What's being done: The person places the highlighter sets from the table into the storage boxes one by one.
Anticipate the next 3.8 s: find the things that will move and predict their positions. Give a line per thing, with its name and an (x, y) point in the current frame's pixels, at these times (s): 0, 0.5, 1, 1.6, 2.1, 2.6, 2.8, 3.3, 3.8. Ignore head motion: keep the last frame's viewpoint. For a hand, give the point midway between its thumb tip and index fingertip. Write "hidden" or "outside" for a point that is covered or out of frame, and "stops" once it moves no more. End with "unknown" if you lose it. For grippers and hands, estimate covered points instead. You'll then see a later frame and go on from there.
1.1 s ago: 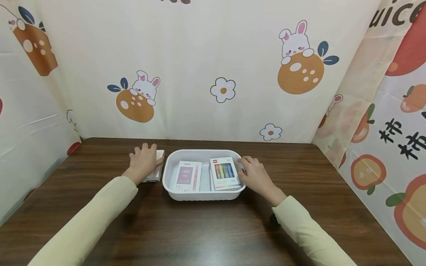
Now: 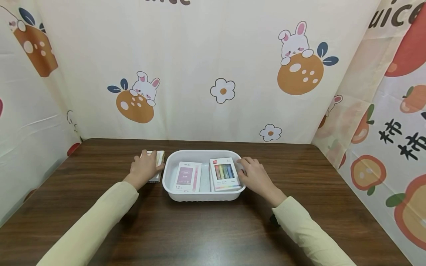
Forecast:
yellow and white highlighter box: (150, 165) (150, 165) (149, 164) (150, 158) (154, 153) (164, 155) (170, 157) (184, 163) hidden
left hand: (158, 159) (158, 159) (156, 158) (157, 151) (161, 147) (171, 149) (177, 151) (191, 156) unknown

